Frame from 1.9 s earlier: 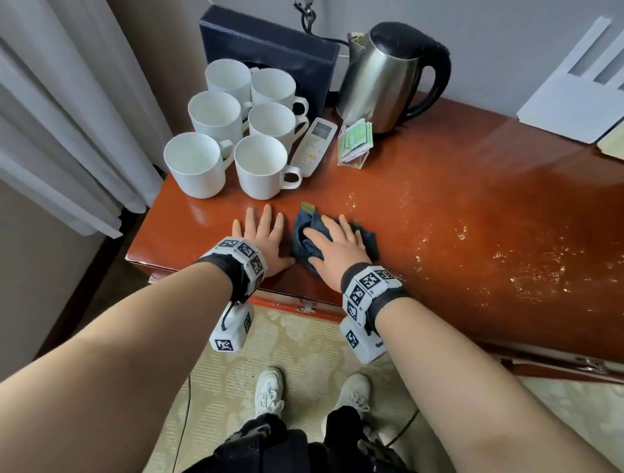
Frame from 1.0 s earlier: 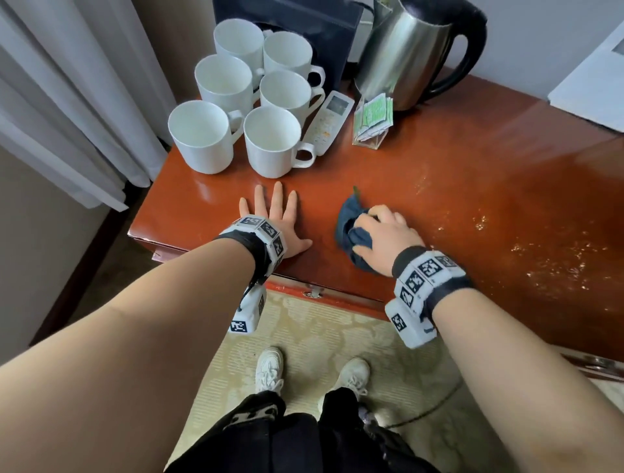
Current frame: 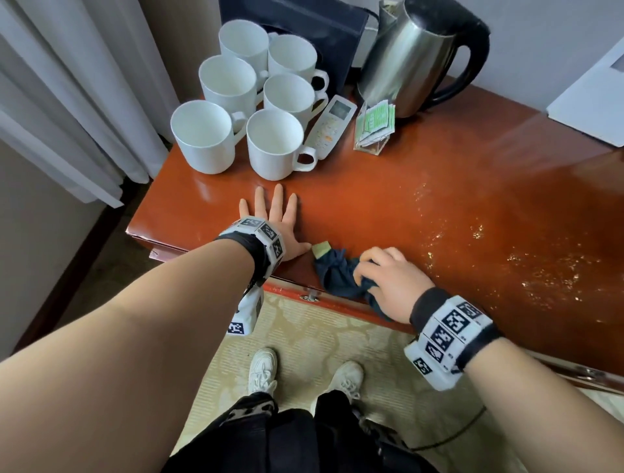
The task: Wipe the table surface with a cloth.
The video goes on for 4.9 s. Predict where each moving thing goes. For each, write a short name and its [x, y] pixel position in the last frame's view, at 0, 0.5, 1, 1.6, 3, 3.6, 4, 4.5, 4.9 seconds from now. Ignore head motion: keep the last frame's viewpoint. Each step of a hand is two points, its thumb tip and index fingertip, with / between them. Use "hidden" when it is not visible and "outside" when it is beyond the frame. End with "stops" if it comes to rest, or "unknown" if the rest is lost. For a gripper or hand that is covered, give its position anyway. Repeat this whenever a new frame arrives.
dark blue cloth: [346, 276] [338, 230] [369, 230] [416, 282] [443, 265] [494, 283] [521, 278] [436, 308] [448, 279]
left hand: [311, 243]/[293, 193] [312, 243]/[293, 193] [310, 244]/[293, 193] [341, 258]/[326, 200] [354, 270]/[339, 209] [411, 289]/[405, 228] [404, 273]/[407, 228] [375, 263]/[382, 231] [381, 265]/[383, 230]
right hand: [371, 280]/[356, 277] [350, 242]/[346, 221] [384, 234]/[378, 215] [435, 279]/[426, 262] [422, 277]/[423, 255] [487, 304]/[481, 276] [503, 290]/[509, 266] [431, 332]/[421, 305] [448, 297]/[438, 274]

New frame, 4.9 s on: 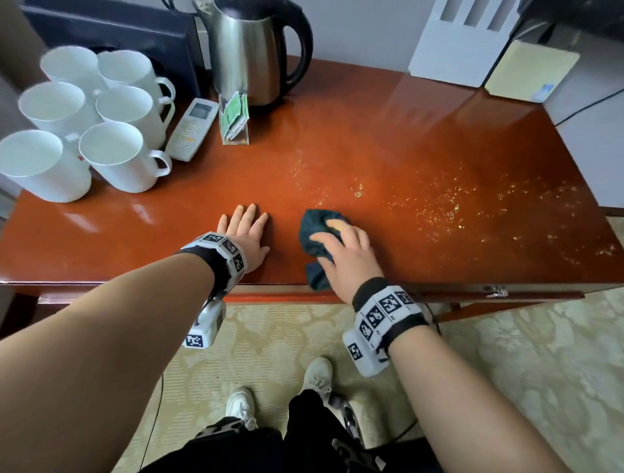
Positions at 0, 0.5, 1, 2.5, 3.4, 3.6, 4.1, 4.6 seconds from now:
dark blue cloth: [321, 238] [327, 201] [367, 191] [333, 148] [351, 163] [354, 186] [361, 216] [419, 217]
left hand: [267, 243]/[264, 211] [285, 238]/[257, 195] [288, 241]/[257, 195] [289, 241]/[257, 194] [287, 242]/[256, 195] [287, 243]/[256, 195] [289, 241]/[259, 196] [356, 240]/[339, 200]
right hand: [323, 254]/[313, 236] [335, 205]/[320, 194] [377, 200]/[364, 192] [336, 154]/[339, 146] [360, 171]/[356, 163] [356, 198]/[349, 192] [346, 235]/[349, 224] [400, 233]/[406, 210]

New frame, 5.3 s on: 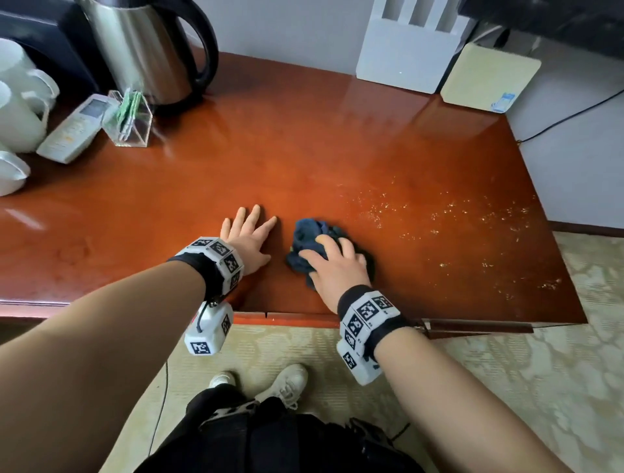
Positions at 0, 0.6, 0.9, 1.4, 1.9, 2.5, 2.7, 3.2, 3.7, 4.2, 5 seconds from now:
dark blue cloth: [320, 246] [291, 239] [350, 275] [355, 269] [443, 259] [476, 259] [475, 255] [556, 265] [508, 270] [533, 271] [576, 285]
left hand: [271, 257]/[275, 216] [230, 261]/[237, 230] [229, 272]/[236, 236] [301, 275]/[297, 233] [356, 275]/[342, 232] [396, 277]/[379, 231] [410, 282]/[391, 232] [454, 295]/[438, 239] stops
right hand: [313, 267]/[302, 249] [282, 259]/[273, 245] [348, 297]/[345, 284] [366, 289]/[354, 275] [472, 252]/[456, 238] [457, 275]/[449, 256] [462, 262]/[453, 242] [549, 276]/[537, 260] [555, 256]/[550, 240] [537, 281]/[528, 266] [593, 300]/[580, 282]

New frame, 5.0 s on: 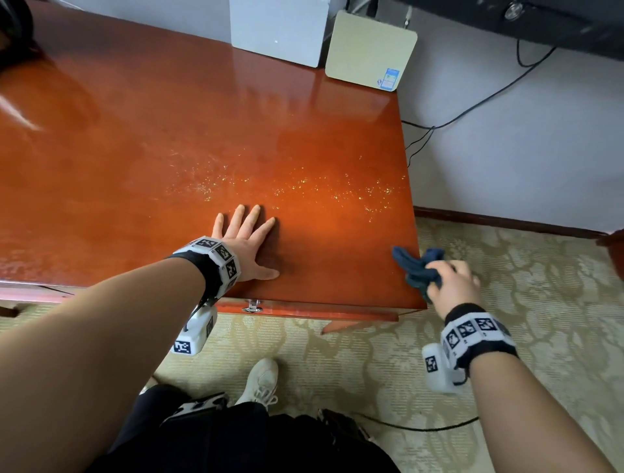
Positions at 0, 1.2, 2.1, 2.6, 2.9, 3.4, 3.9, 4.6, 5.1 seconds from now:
dark blue cloth: [421, 269] [285, 240] [280, 189] [274, 188] [234, 158] [236, 173] [113, 143] [119, 168] [184, 161]
left hand: [279, 274]/[273, 217] [171, 244]/[159, 206] [152, 225]/[116, 185] [152, 225]/[117, 186] [141, 232]/[115, 182] [124, 202]/[88, 150] [124, 201]/[91, 147] [98, 207]/[88, 148] [97, 200]/[90, 150]
right hand: [433, 284]/[428, 266] [297, 254]/[273, 234] [278, 196]/[276, 175] [280, 204]/[269, 185] [239, 139]/[227, 127] [219, 190]/[240, 154] [123, 160]/[117, 147] [133, 187]/[126, 179] [189, 174]/[186, 169]

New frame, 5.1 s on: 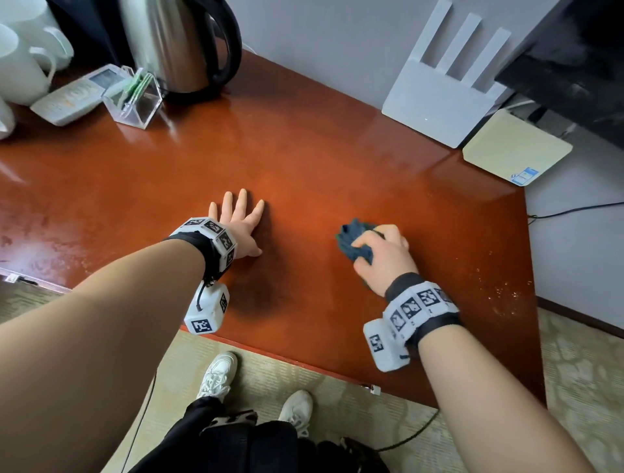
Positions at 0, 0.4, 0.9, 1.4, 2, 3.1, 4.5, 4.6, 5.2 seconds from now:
dark blue cloth: [357, 241] [365, 258] [375, 260] [494, 279] [476, 278] [494, 314] [514, 295] [518, 298] [490, 266]
left hand: [259, 252]/[261, 201] [256, 248]/[262, 204] [330, 266]/[330, 219] [420, 289]/[402, 241] [415, 287]/[401, 242] [416, 289]/[401, 241] stops
right hand: [361, 256]/[354, 247] [366, 286]/[360, 276] [386, 286]/[373, 277] [520, 265]/[510, 255] [463, 291]/[452, 269] [482, 321]/[474, 296] [516, 309]/[511, 280] [518, 314]/[512, 288] [487, 250]/[496, 213]

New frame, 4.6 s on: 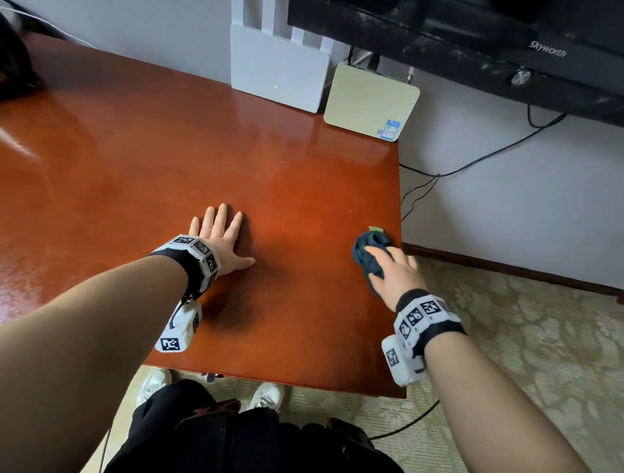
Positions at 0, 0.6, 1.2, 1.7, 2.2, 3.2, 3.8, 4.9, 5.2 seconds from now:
dark blue cloth: [372, 254] [325, 222] [385, 222] [286, 220] [369, 219] [350, 183] [366, 223] [320, 303] [387, 350]
left hand: [255, 260]/[238, 212] [258, 263]/[242, 208] [257, 264]/[242, 208] [259, 263]/[242, 208] [258, 263]/[243, 208] [205, 220]/[171, 164] [204, 217]/[175, 164] [244, 303]/[247, 261] [232, 318]/[239, 276]
right hand: [373, 270]/[368, 244] [316, 205]/[324, 165] [381, 222]/[386, 208] [271, 235]/[270, 210] [370, 220]/[372, 213] [345, 177]/[359, 178] [359, 228]/[366, 218] [310, 320]/[318, 303] [387, 360]/[393, 347]

